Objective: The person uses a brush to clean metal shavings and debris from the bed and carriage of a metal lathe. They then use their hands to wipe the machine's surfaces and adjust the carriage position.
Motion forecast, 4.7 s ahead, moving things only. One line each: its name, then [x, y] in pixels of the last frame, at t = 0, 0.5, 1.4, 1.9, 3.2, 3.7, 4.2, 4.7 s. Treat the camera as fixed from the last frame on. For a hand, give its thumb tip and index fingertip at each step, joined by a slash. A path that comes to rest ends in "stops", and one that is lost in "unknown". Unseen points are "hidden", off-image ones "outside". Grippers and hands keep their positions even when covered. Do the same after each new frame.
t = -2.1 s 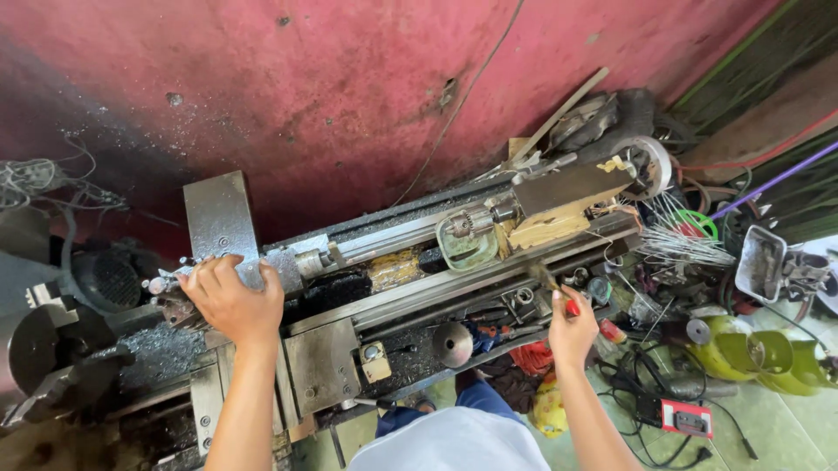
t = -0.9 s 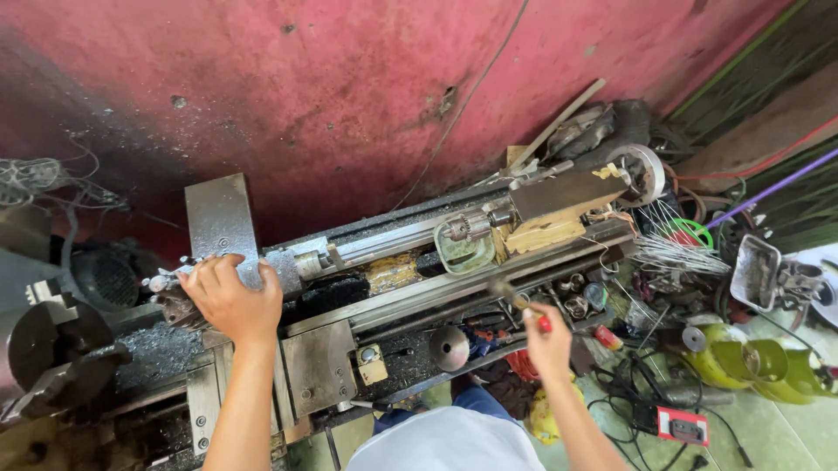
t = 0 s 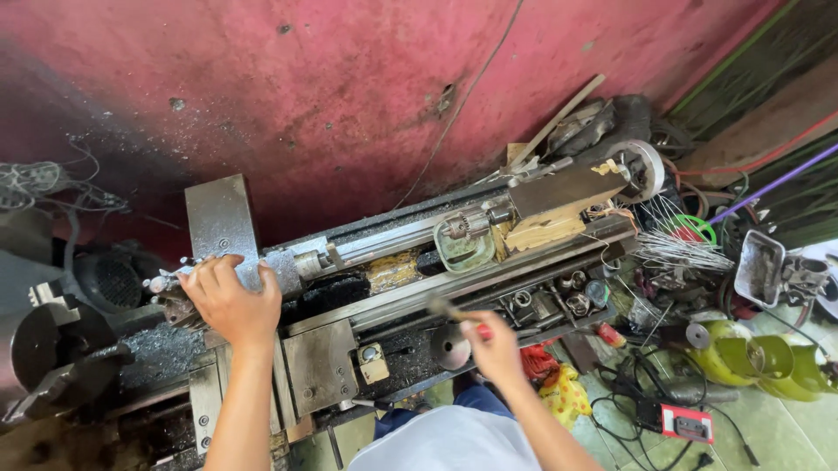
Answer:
red-handled paint brush: [460, 317] [512, 297] [363, 305] [399, 289] hidden hidden [310, 225] [360, 216]
right hand: [464, 328]/[464, 319] [506, 311]/[511, 305] [367, 305]/[368, 299] [399, 294]/[402, 291] [403, 197]/[412, 189] [364, 219]/[369, 217] [309, 217]/[312, 217] [361, 210]/[363, 210]

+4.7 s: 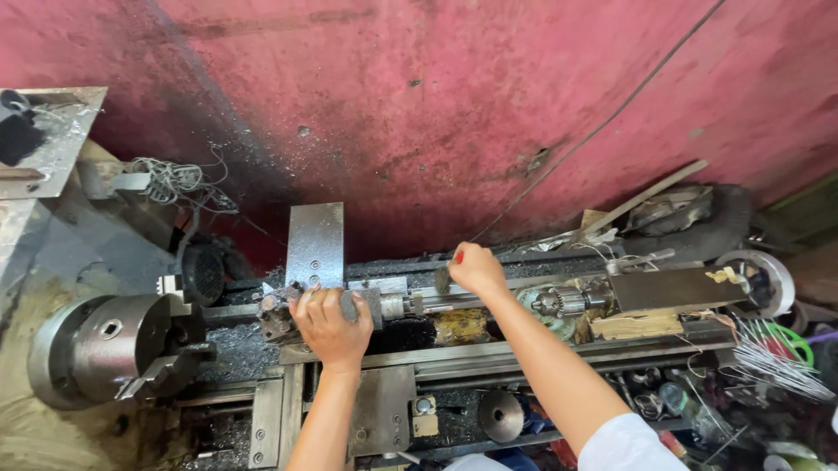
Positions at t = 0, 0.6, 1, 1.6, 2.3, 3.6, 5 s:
red-handled paint brush: [449, 270] [465, 275] [475, 280] [470, 328] [420, 353] [421, 329] [403, 347]
right hand: [452, 265]/[453, 263] [494, 272]/[497, 266] [475, 280]/[478, 278] [472, 339]/[471, 334] [423, 371]/[424, 362] [425, 349]/[427, 344] [411, 347]/[409, 346]

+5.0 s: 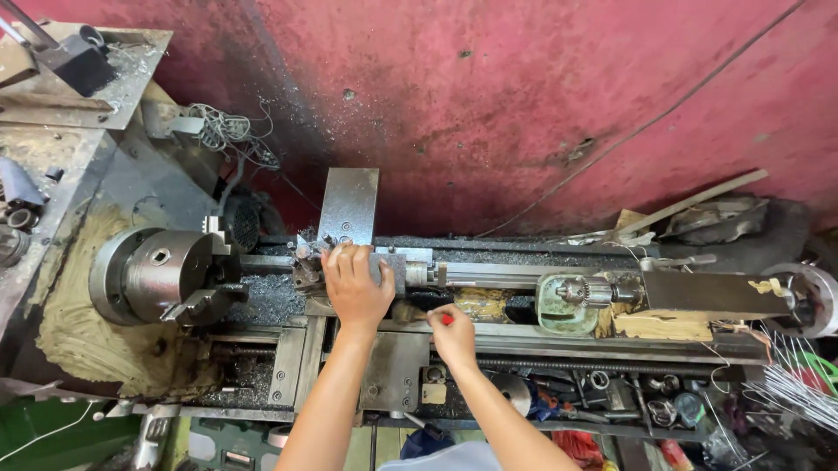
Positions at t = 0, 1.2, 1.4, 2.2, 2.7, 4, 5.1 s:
red-handled paint brush: [422, 315] [508, 330] [466, 334] [479, 337] [522, 343] [580, 336] [581, 344]
left hand: [378, 263]/[369, 249] [379, 266]/[370, 249] [378, 266]/[369, 250] [379, 266]/[370, 250] [380, 266]/[371, 250] [490, 313]/[485, 272] [476, 259]/[481, 261]
right hand: [430, 316]/[428, 315] [508, 332]/[509, 329] [469, 341]/[469, 335] [480, 343]/[482, 338] [517, 355]/[521, 348] [584, 348]/[585, 342] [593, 315]/[595, 279]

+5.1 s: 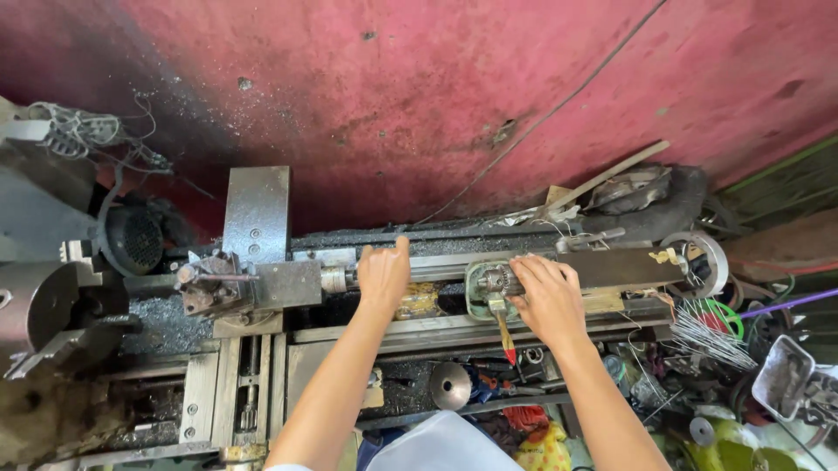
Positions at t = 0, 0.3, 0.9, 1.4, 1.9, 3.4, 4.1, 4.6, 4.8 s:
left hand: [395, 256]/[401, 257] [396, 246]/[401, 253] [403, 283]/[403, 262] [408, 291]/[403, 269] [415, 310]/[405, 293] [391, 247]/[396, 247] [411, 305]/[403, 288] [407, 279]/[400, 266] [405, 258]/[398, 245]

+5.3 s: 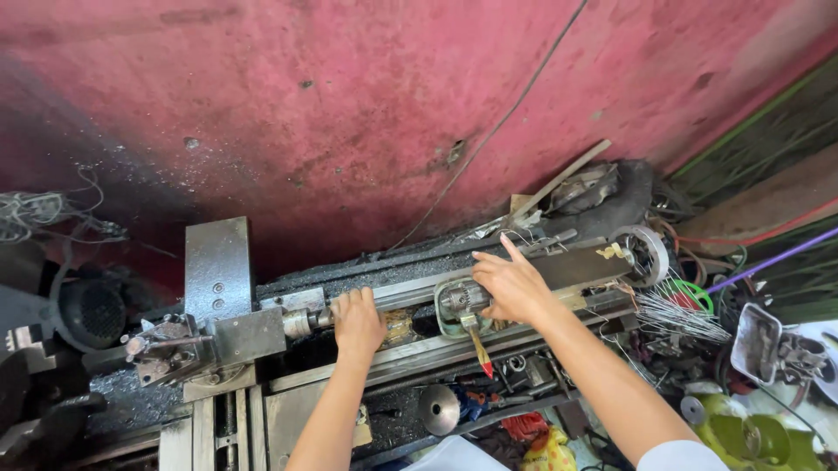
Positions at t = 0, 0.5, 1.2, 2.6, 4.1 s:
left hand: [379, 318]/[368, 302] [378, 339]/[371, 328] [371, 297]/[364, 296] [375, 332]/[367, 325] [377, 332]/[367, 315]

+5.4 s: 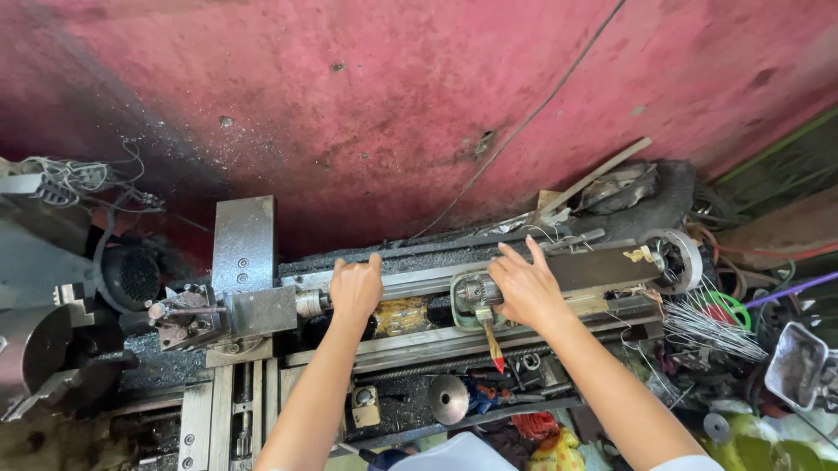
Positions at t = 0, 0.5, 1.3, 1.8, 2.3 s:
left hand: [371, 271]/[374, 271] [378, 283]/[382, 282] [383, 282]/[375, 280] [376, 281]/[376, 279] [389, 320]/[380, 310]

